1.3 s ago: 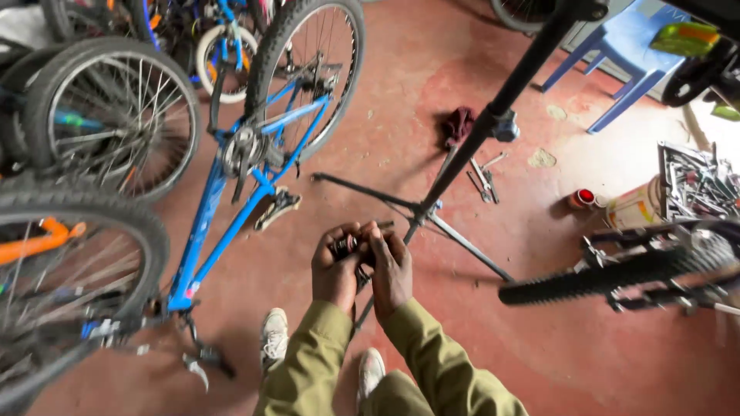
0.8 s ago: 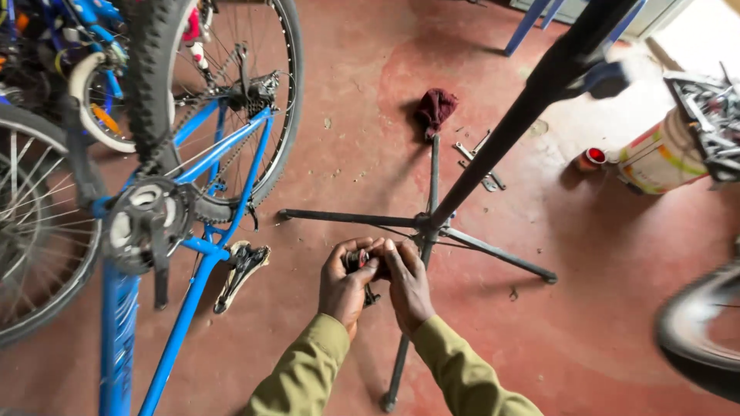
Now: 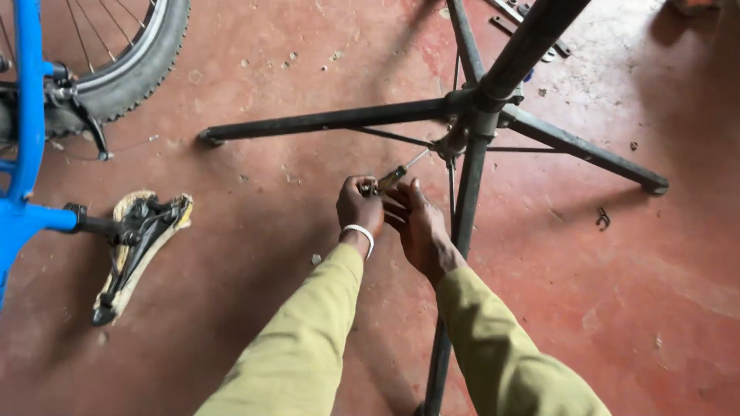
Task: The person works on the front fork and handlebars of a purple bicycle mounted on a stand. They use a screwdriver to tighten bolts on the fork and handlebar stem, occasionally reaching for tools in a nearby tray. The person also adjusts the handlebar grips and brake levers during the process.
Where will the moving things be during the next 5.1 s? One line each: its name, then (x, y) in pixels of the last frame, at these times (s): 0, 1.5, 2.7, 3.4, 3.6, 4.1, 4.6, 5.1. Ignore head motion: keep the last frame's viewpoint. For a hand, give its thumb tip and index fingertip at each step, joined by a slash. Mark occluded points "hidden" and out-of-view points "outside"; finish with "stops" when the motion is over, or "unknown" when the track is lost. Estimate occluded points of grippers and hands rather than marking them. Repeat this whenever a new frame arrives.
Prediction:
screwdriver with black and yellow handle: (401, 171) (486, 248) hidden hidden hidden hidden hidden hidden
red folding multi-tool: (368, 187) (205, 362) hidden hidden hidden hidden hidden hidden
left hand: (378, 192)/(378, 182) (191, 284)/(212, 212) unknown
right hand: (415, 177)/(395, 183) (494, 283)/(457, 210) unknown

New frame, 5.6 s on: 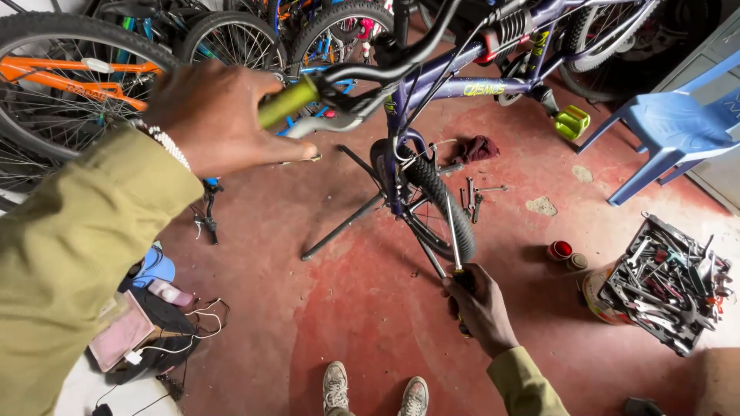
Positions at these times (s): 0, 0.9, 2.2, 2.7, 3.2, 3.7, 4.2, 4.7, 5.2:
screwdriver with black and yellow handle: (458, 266) (444, 254) (442, 243) (443, 249) (436, 241) (445, 261) (428, 240) (423, 244) (426, 249)
red folding multi-tool: hidden hidden (419, 187) (435, 191) (429, 195) (432, 198) (419, 202) (397, 212) (387, 211)
purple bicycle with green handlebar grips: (405, 102) (435, 96) (415, 90) (421, 85) (424, 82) (410, 79) (412, 77) (414, 84) (429, 87)
left hand: (311, 152)/(266, 124) (450, 131)/(429, 142) (471, 121)/(483, 124) (473, 71)/(478, 104) (474, 79)/(475, 115) (463, 75)/(455, 106) (447, 84)/(460, 128) (428, 98)/(436, 136) (438, 125)/(448, 140)
right hand: (445, 279)/(448, 275) (434, 269)/(433, 266) (441, 254)/(439, 243) (438, 253)/(447, 264) (433, 260)/(444, 265) (441, 246)/(443, 257) (423, 250)/(416, 241) (425, 246)/(415, 259) (421, 250)/(420, 267)

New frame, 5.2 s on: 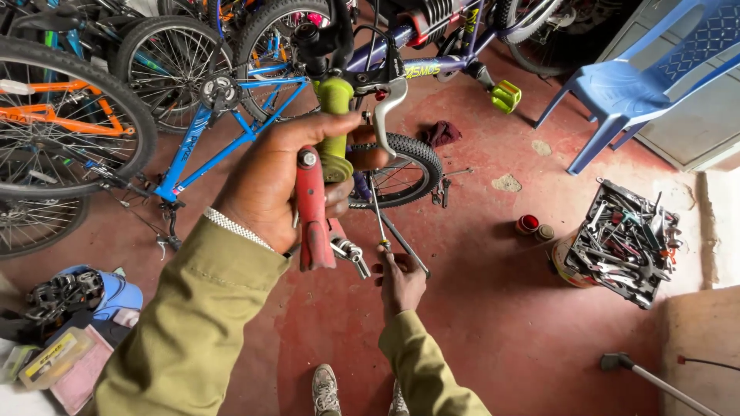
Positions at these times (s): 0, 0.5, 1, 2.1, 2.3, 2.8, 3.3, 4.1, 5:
screwdriver with black and yellow handle: (384, 242) (377, 240) (372, 243) (373, 233) (374, 237) (371, 228) (366, 230) (361, 233) (341, 236)
red folding multi-tool: (313, 213) (298, 213) (284, 215) (348, 214) (344, 215) (344, 223) (341, 221) (311, 221) (255, 227)
purple bicycle with green handlebar grips: (335, 76) (339, 67) (340, 70) (326, 72) (329, 76) (326, 84) (327, 76) (359, 70) (336, 68)
left hand: (351, 115)/(368, 130) (333, 108)/(365, 123) (317, 110)/(351, 132) (346, 91)/(366, 134) (348, 82)/(372, 135) (348, 101)/(367, 145) (338, 90)/(361, 138) (326, 110)/(342, 143) (272, 128)/(303, 131)
right hand: (378, 244)/(380, 261) (375, 241)/(367, 264) (365, 253)/(371, 261) (374, 227)/(361, 232) (368, 238)/(365, 248) (379, 212)/(377, 239) (369, 229)/(359, 241) (355, 234)/(362, 253) (327, 238)/(328, 255)

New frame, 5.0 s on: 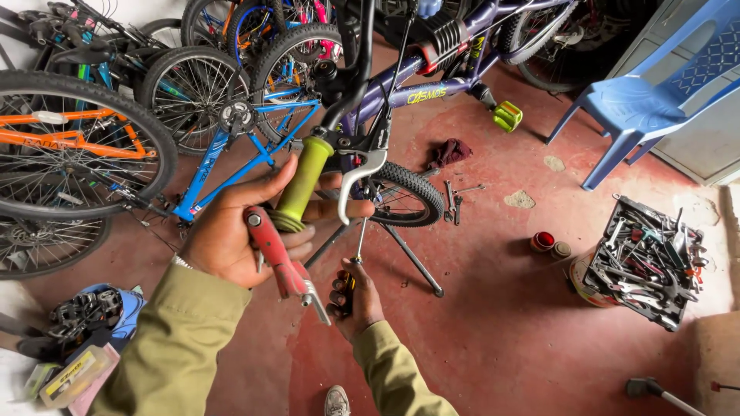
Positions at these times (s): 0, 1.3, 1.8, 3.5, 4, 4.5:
screwdriver with black and yellow handle: (357, 259) (365, 260) (371, 258) (371, 228) (422, 305) (469, 375)
red folding multi-tool: (277, 257) (288, 256) (327, 259) (237, 185) (234, 183) hidden
purple bicycle with green handlebar grips: (356, 106) (352, 109) (356, 105) (346, 126) stops
left hand: (295, 162)/(324, 164) (306, 160)/(326, 194) (334, 157)/(348, 193) (230, 190)/(193, 125) (208, 184)/(176, 105) (206, 173)/(177, 98)
right hand: (343, 261)/(344, 278) (354, 258)/(349, 276) (364, 262)/(363, 276) (384, 243)/(394, 224) unknown

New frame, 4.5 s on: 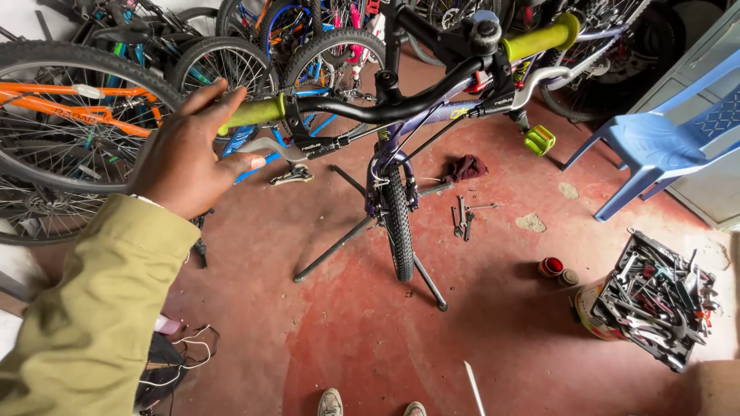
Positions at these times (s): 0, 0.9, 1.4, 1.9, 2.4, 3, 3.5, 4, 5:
screwdriver with black and yellow handle: (475, 389) (392, 236) (424, 291) (438, 254) (441, 250) (441, 250) (442, 250) (449, 242) (467, 228)
left hand: (258, 163)/(241, 88) (246, 151)/(239, 90) (229, 95)/(252, 28) (233, 73)/(265, 8) (237, 77)/(261, 13) (231, 80)/(259, 13) (228, 78)/(258, 12) (238, 77)/(259, 16) (244, 110)/(257, 49)
right hand: (456, 385)/(463, 397) (381, 244)/(399, 242) (424, 307)/(421, 290) (445, 267)/(441, 250) (445, 262)/(440, 247) (446, 264)/(438, 248) (447, 265)/(439, 249) (455, 254)/(447, 241) (506, 242)/(509, 230)

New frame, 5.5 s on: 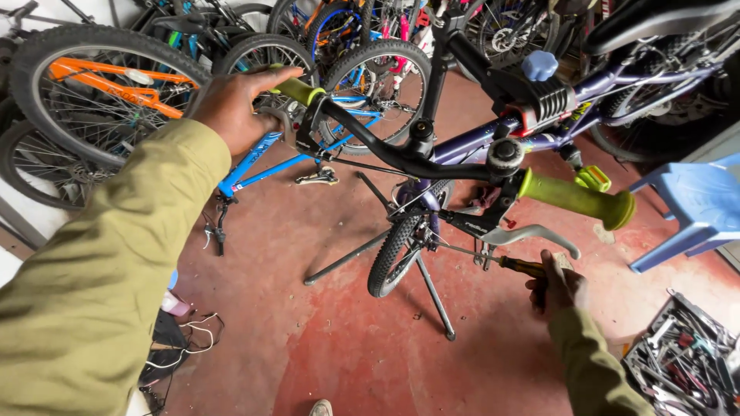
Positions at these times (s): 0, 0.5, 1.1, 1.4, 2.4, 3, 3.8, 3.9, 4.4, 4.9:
screwdriver with black and yellow handle: (497, 260) (493, 274) (490, 273) (493, 274) (505, 262) (508, 250) (503, 261) (506, 259) (504, 255) (499, 261)
left hand: (272, 117)/(300, 67) (278, 128)/(302, 77) (279, 119)/(303, 71) (278, 132)/(294, 90) (277, 171)/(286, 96) (273, 177)/(286, 101) (277, 157)/(284, 110) (275, 167)/(285, 98) (269, 182)/(282, 98) (281, 158)/(293, 81)
right hand: (544, 251)/(530, 280) (526, 279)/(521, 307) (530, 273)/(537, 310) (536, 288)/(544, 305) (546, 281)/(549, 271) (560, 249)/(560, 275) (561, 262)/(557, 279) (554, 263)/(554, 274) (546, 254)/(539, 273) (537, 254)/(543, 292)

